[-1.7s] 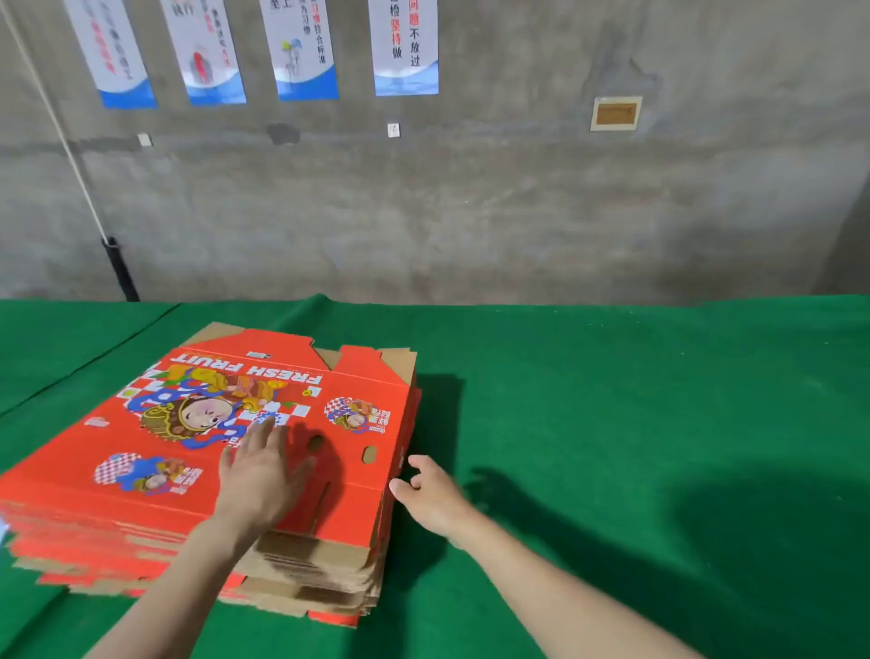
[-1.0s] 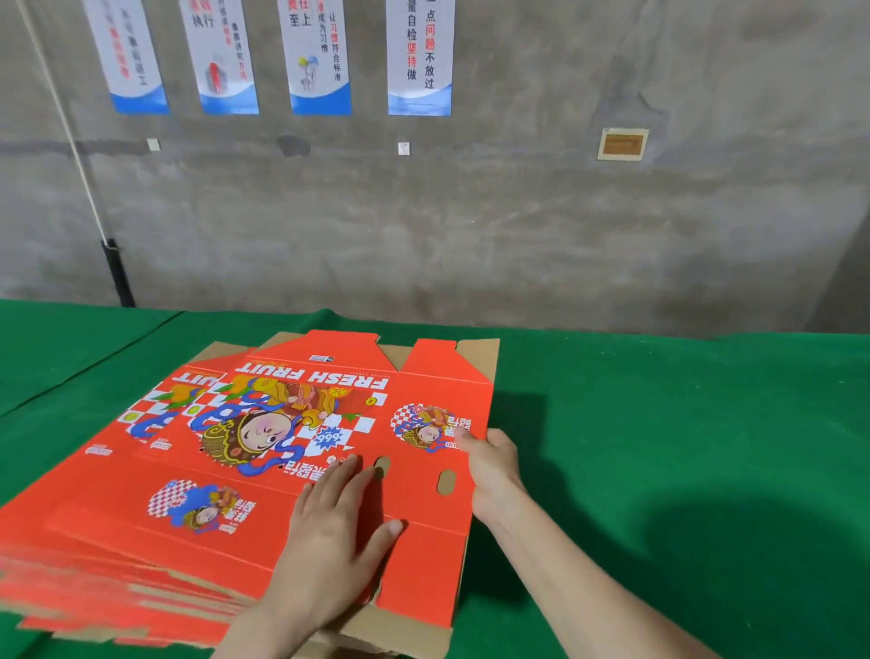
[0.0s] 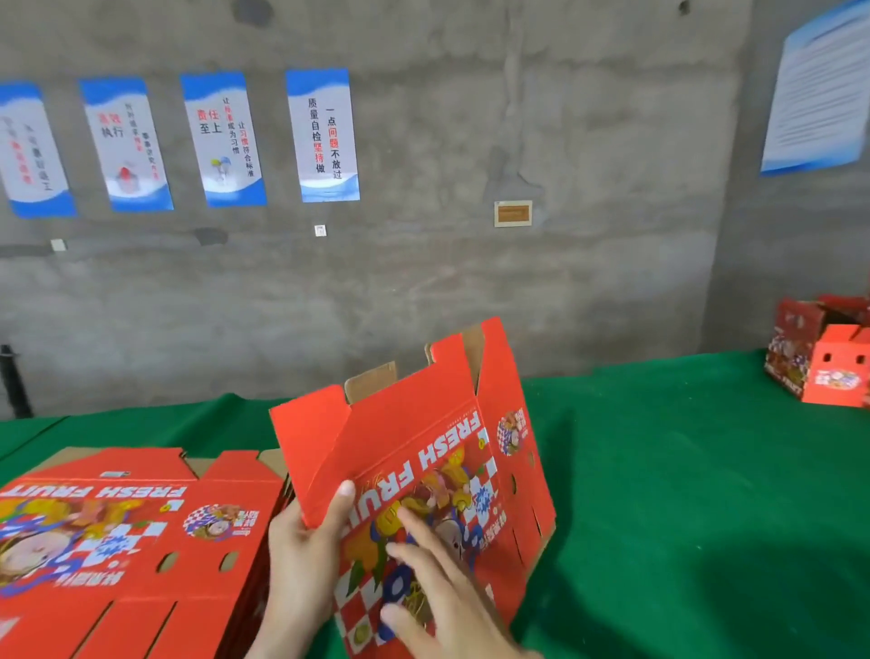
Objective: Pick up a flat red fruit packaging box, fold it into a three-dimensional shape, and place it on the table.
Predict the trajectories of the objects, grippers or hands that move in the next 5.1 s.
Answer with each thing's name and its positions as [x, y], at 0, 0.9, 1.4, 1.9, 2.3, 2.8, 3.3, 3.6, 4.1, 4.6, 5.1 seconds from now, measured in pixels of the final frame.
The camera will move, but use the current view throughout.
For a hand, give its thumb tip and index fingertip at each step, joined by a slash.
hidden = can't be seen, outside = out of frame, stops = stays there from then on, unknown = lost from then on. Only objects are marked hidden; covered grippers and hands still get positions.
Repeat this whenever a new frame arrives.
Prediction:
red fruit packaging box: [428, 489] [469, 565] [502, 575] [492, 579] [483, 608] [488, 610] [485, 613] [481, 609] [482, 603] [484, 621] [481, 618]
left hand: [351, 480]/[364, 484] [358, 505]/[336, 465] [385, 497]/[402, 518] [350, 462]/[367, 519] [357, 520]/[345, 499] [366, 555]/[359, 485] [397, 550]/[409, 500] [398, 511]/[414, 449] [410, 513]/[414, 454] [433, 520]/[412, 503] [436, 539]/[406, 470]
right hand: [381, 587]/[384, 520] [537, 456]/[529, 444] [577, 451]/[580, 479] [598, 458]/[594, 499] [564, 481]/[606, 530] [569, 531]/[574, 476] [578, 523]/[506, 463] [568, 522]/[507, 463] [546, 523]/[527, 508] [544, 480]/[541, 478] [517, 525]/[494, 478]

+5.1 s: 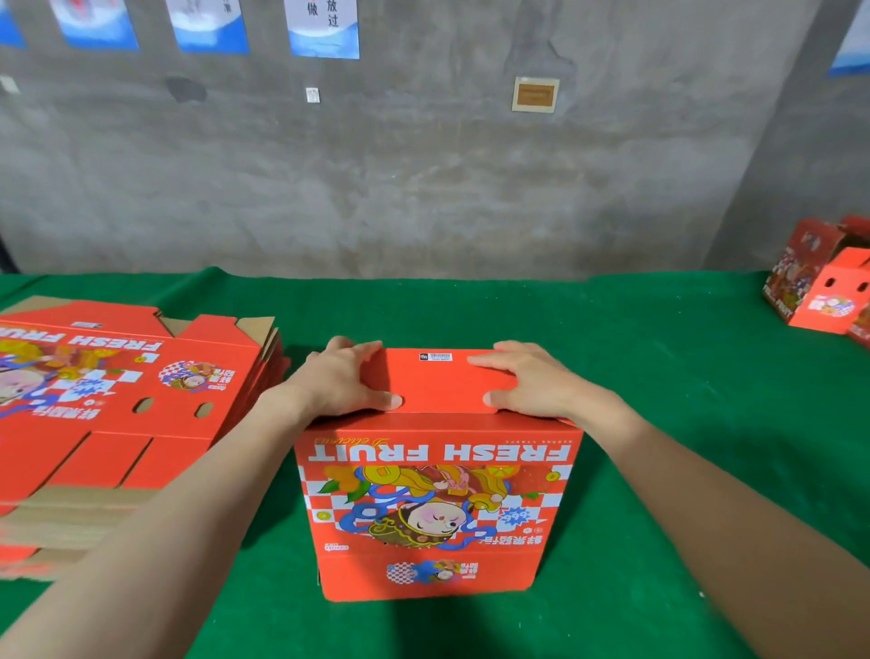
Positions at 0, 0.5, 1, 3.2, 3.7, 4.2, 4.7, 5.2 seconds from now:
red fruit packaging box: [435, 469] [436, 469] [431, 437] hidden hidden hidden hidden [636, 277]
left hand: [401, 402]/[378, 339] [376, 365]/[356, 330] [329, 361]/[314, 403] unknown
right hand: [482, 396]/[465, 354] [489, 374]/[484, 341] [550, 357]/[515, 402] unknown

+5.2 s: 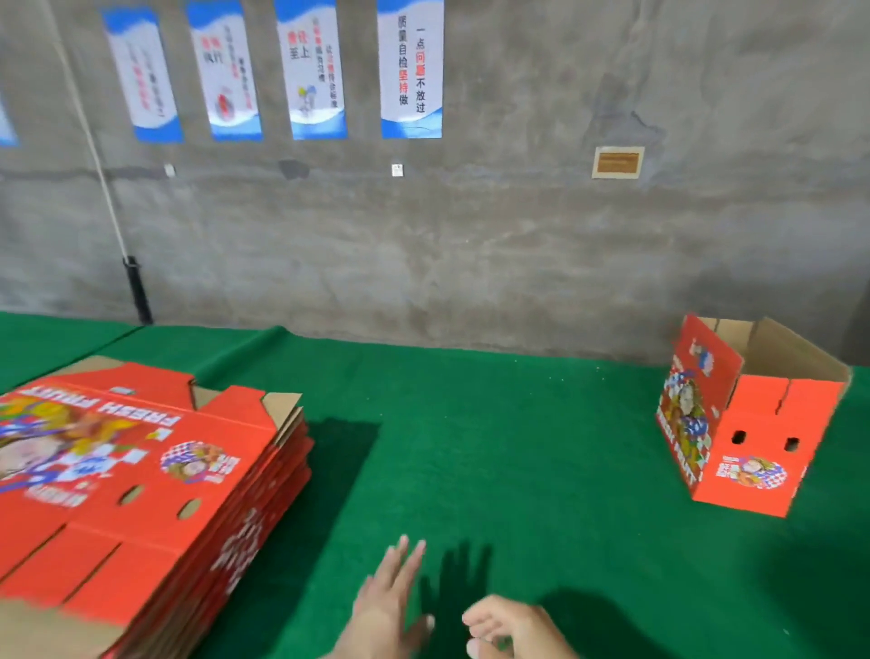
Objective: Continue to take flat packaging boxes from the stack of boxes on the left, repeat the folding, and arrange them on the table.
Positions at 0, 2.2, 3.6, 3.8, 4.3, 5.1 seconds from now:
red fruit packaging box: [102, 476] [378, 518] outside [419, 651] outside outside

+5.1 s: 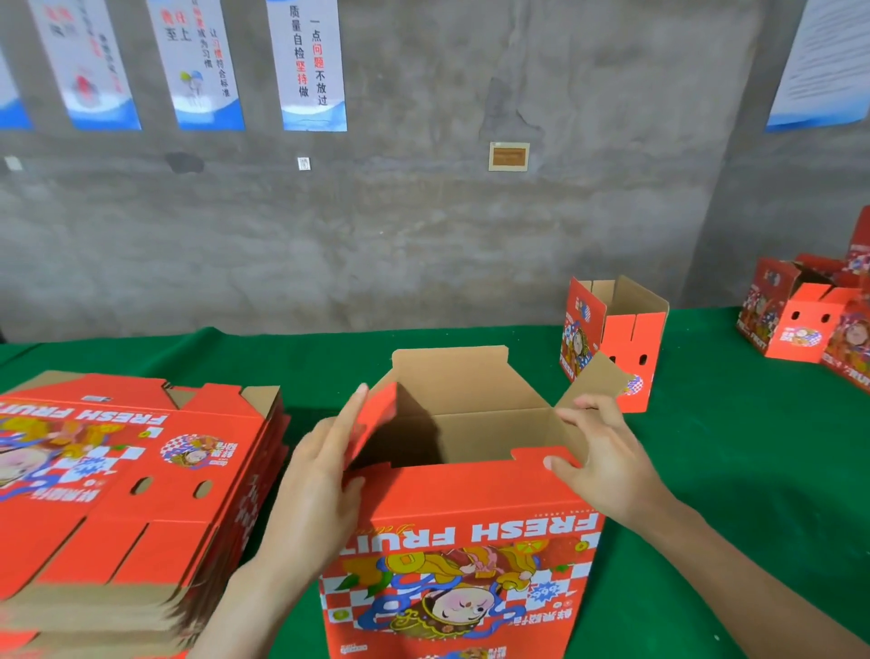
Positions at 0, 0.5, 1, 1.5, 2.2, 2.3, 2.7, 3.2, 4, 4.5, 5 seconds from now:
red fruit packaging box: [459, 523] [455, 523] [455, 523] [457, 543] [457, 545] [456, 548] [455, 546] [455, 544] [429, 452] [484, 408] [480, 461]
left hand: [352, 486]/[362, 386] [394, 451]/[384, 383] [391, 450]/[381, 381] [374, 438]/[398, 433] [416, 470]/[400, 423] [416, 471]/[400, 423] [414, 467]/[400, 420] [357, 428]/[338, 476] [300, 383]/[289, 429] [370, 426]/[375, 414] [456, 445]/[429, 408]
right hand: [543, 456]/[553, 407] [548, 460]/[548, 383] [539, 465]/[530, 444] [554, 442]/[544, 455] [506, 477]/[505, 458] [506, 477]/[507, 461] [499, 458]/[513, 457] [530, 403]/[530, 399] [560, 408]/[538, 419] [525, 471]/[545, 418] [501, 568]/[478, 528]

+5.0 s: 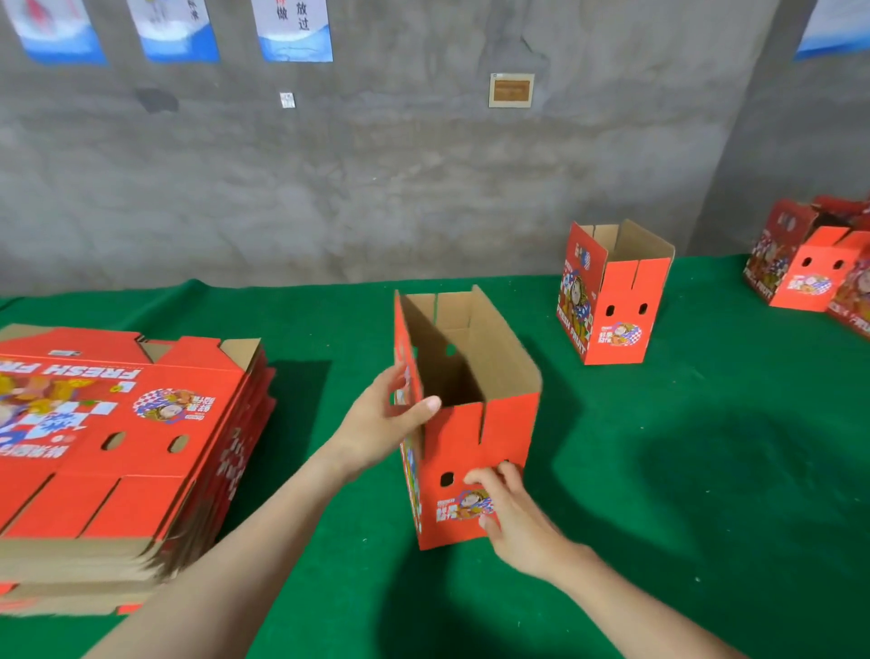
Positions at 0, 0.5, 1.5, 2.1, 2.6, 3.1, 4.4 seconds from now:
red fruit packaging box: [465, 414] [486, 389] [584, 295] [568, 284] stops
red fruit packaging box: [88, 428] [88, 428] [88, 428] [88, 428] [88, 428] [141, 498] [410, 355]
left hand: [437, 398]/[410, 360] [413, 374]/[417, 359] [448, 462]/[431, 472] [410, 459]/[403, 431] [166, 464]/[122, 438] [239, 504]/[228, 494] [310, 289]/[324, 284]
right hand: [485, 518]/[463, 479] [489, 491]/[458, 446] [590, 358]/[573, 322] [424, 423]/[418, 385] [369, 478]/[362, 446] [292, 487]/[298, 490] [366, 414]/[367, 354]

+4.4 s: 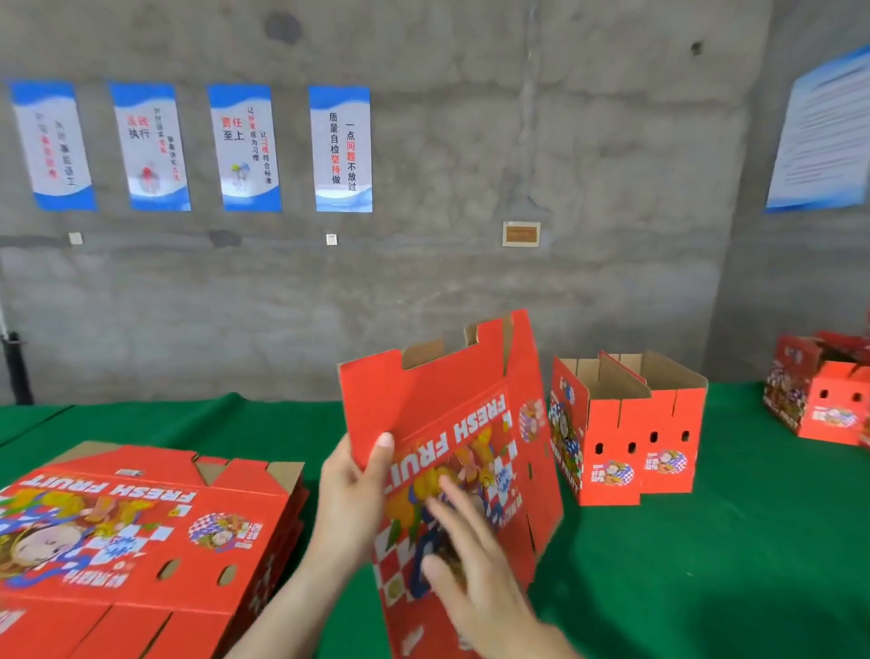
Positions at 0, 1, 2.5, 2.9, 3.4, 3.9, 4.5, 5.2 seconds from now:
red fruit packaging box: [449, 482] [459, 564] [472, 581] [483, 603] [477, 611] [468, 600] [469, 613] [471, 635]
left hand: [388, 429]/[401, 426] [346, 468]/[353, 440] [361, 503]/[351, 483] [383, 555]/[359, 504] [398, 558]/[407, 472] [406, 527]/[406, 459] [407, 526]/[414, 451] [428, 548]/[411, 491]
right hand: [424, 548]/[426, 487] [540, 476]/[542, 489] [570, 485]/[621, 529] [573, 529]/[586, 498] [572, 541]/[560, 496] [571, 540]/[564, 443] [552, 523]/[566, 548] [520, 547]/[508, 529]

